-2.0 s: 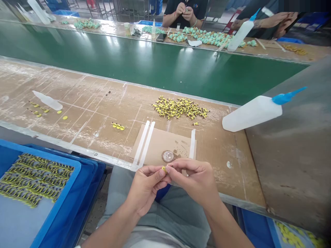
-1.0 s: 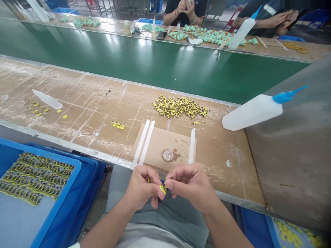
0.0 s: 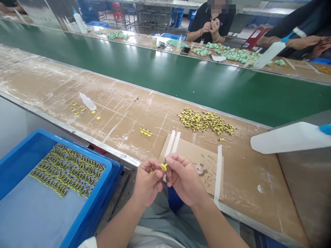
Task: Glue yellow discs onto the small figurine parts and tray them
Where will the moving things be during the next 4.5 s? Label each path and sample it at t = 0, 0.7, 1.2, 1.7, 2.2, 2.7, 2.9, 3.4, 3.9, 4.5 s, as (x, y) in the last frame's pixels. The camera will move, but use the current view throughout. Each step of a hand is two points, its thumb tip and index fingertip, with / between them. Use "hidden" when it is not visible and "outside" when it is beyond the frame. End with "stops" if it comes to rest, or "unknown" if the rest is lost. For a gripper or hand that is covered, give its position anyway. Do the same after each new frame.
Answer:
yellow-black figurine on yellow disc base: (164, 167) (153, 136) stops
yellow disc: hidden (133, 164) (149, 170) (181, 177) (191, 189) (181, 180) (178, 177) (178, 175) (184, 170) (182, 169)
yellow disc: hidden (132, 169) (147, 176) (162, 184) hidden hidden hidden hidden hidden hidden
small yellow-black figurine part: (222, 140) (222, 140) (222, 140) (222, 140) (222, 140) (222, 140) (222, 140) (225, 138) (209, 166) (205, 168)
left hand: (161, 171)/(161, 170) (131, 156)/(139, 146) (144, 158)/(156, 150) (168, 171)/(173, 164) (193, 193)/(191, 185) (183, 181)/(180, 172) (180, 178)/(178, 171) (176, 179)/(175, 169) (184, 173)/(180, 164) (183, 172)/(179, 164)
right hand: (168, 158)/(165, 163) (153, 136)/(154, 135) (151, 175)/(145, 169) (183, 178)/(177, 172) (196, 193)/(194, 180) (224, 141)/(225, 136) (219, 140)/(218, 140) (228, 139)/(223, 136) (214, 172)/(216, 166) (211, 173)/(213, 168)

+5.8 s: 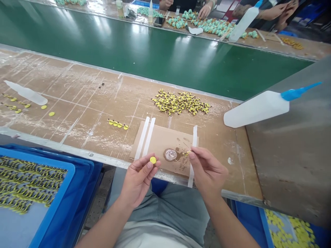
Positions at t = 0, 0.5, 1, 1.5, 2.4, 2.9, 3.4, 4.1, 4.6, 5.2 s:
yellow disc: (153, 160) (160, 164) (160, 164) (159, 164) (159, 166) (159, 168) (163, 170) (162, 176) (163, 178) (151, 174)
yellow disc: hidden hidden hidden hidden (143, 176) (140, 182) (144, 190) (141, 187) (142, 188) (133, 187)
small yellow-black figurine part: (187, 153) (166, 164) (165, 163) (163, 164) (163, 167) (162, 170) (166, 172) (166, 178) (167, 180) (154, 174)
left hand: (152, 163)/(151, 155) (159, 165)/(161, 157) (158, 164)/(161, 156) (159, 165)/(161, 157) (160, 169)/(159, 162) (161, 174)/(158, 170) (167, 176)/(166, 174) (166, 181)/(162, 177) (166, 184)/(164, 175) (154, 180)/(152, 171)
right hand: (190, 155)/(193, 149) (171, 165)/(173, 159) (169, 166)/(171, 161) (168, 167)/(168, 162) (168, 171)/(168, 168) (169, 173)/(169, 172) (171, 178)/(173, 178) (171, 182)/(173, 181) (171, 184)/(175, 183) (160, 178)/(161, 173)

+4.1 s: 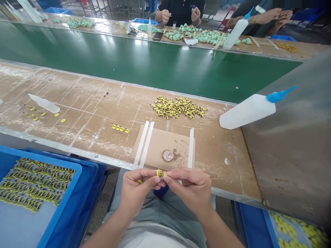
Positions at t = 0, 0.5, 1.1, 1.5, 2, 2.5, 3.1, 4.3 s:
yellow disc: (159, 173) (159, 175) (149, 172) (138, 165) (129, 137) stops
yellow disc: (140, 182) (141, 183) (133, 182) (121, 179) (106, 175) (109, 175) (120, 184) (134, 170)
small yellow-black figurine part: (162, 174) (163, 176) (152, 171) (141, 164) (130, 136) stops
left hand: (162, 177)/(159, 174) (162, 179)/(161, 172) (152, 176)/(150, 168) (132, 167)/(136, 157) (102, 160)/(110, 156) (106, 161)/(111, 158) (114, 165)/(130, 159) (138, 174)/(135, 165)
right hand: (166, 178)/(167, 176) (166, 179)/(168, 178) (157, 174)/(157, 169) (141, 162)/(143, 159) (128, 137)/(127, 137) (127, 143)/(126, 138) (125, 185)/(121, 186) (178, 124)/(180, 123)

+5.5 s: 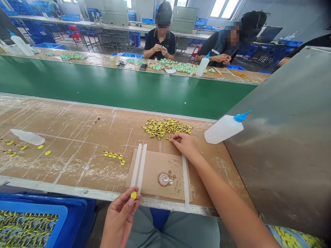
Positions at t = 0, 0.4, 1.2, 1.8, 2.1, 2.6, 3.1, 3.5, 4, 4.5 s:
yellow disc: (133, 196) (133, 194) (144, 176) (145, 175) (144, 174) (144, 175) (144, 175) (148, 182) (154, 190) (155, 190)
small yellow-black figurine part: hidden (178, 138) (171, 173) (168, 176) (168, 176) (172, 176) (168, 177) (171, 180) (158, 189) (159, 189)
left hand: (135, 198)/(132, 188) (134, 197)/(131, 189) (144, 179)/(142, 172) (145, 177)/(143, 170) (145, 177)/(143, 170) (145, 177)/(143, 170) (144, 177)/(142, 170) (146, 183)/(147, 176) (151, 189)/(155, 183) (152, 190)/(155, 184)
right hand: (172, 140)/(173, 140) (178, 141)/(177, 141) (175, 172)/(175, 168) (174, 179)/(172, 176) (173, 179)/(173, 177) (176, 178)/(175, 175) (174, 180)/(172, 177) (174, 180)/(177, 177) (164, 189)/(165, 185) (164, 190)/(165, 186)

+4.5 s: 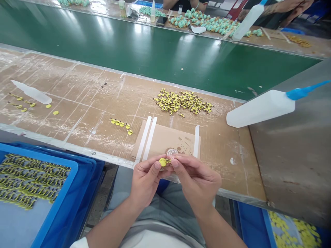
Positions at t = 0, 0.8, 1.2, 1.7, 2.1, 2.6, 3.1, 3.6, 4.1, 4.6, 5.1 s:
yellow disc: (163, 162) (163, 161) (163, 162) (163, 164) (165, 168) (169, 171) (172, 173) (173, 175) (171, 173) (176, 176) (176, 172)
small yellow-black figurine part: (169, 161) (167, 160) (166, 162) (166, 164) (167, 168) (172, 172) (177, 174) (177, 175) (174, 172) (179, 175) (180, 173)
left hand: (160, 162)/(164, 156) (161, 160)/(165, 154) (161, 162)/(164, 156) (162, 165)/(164, 159) (165, 169)/(168, 162) (166, 175)/(170, 164) (171, 180)/(178, 165) (175, 181)/(178, 168) (173, 177)/(175, 168) (178, 180)/(179, 173) (174, 178)/(175, 167)
right hand: (174, 163)/(177, 160) (172, 163)/(176, 158) (172, 166)/(175, 162) (171, 168)/(172, 165) (171, 168)/(173, 166) (176, 175)/(180, 174) (179, 179)/(186, 180) (179, 178)/(185, 176) (178, 173)/(180, 169) (182, 174)/(186, 171) (183, 177)/(188, 176)

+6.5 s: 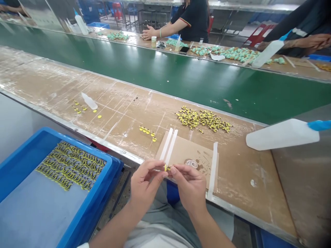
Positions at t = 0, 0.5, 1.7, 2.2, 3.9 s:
yellow disc: (154, 140) (154, 140) (153, 140) (122, 165) (72, 195)
yellow disc: (166, 167) (138, 168) (69, 196) (58, 198) hidden
small yellow-black figurine part: (155, 138) (155, 138) (155, 139) (124, 162) (69, 196)
small yellow-black figurine part: (169, 168) (141, 167) (71, 191) (59, 195) hidden
left hand: (163, 174)/(164, 164) (138, 174)/(139, 165) (65, 196)/(67, 194) (61, 196)/(62, 194) (72, 196)/(71, 196)
right hand: (173, 170)/(174, 167) (141, 168)/(145, 165) (150, 140)/(156, 136) (116, 164)/(127, 157) unknown

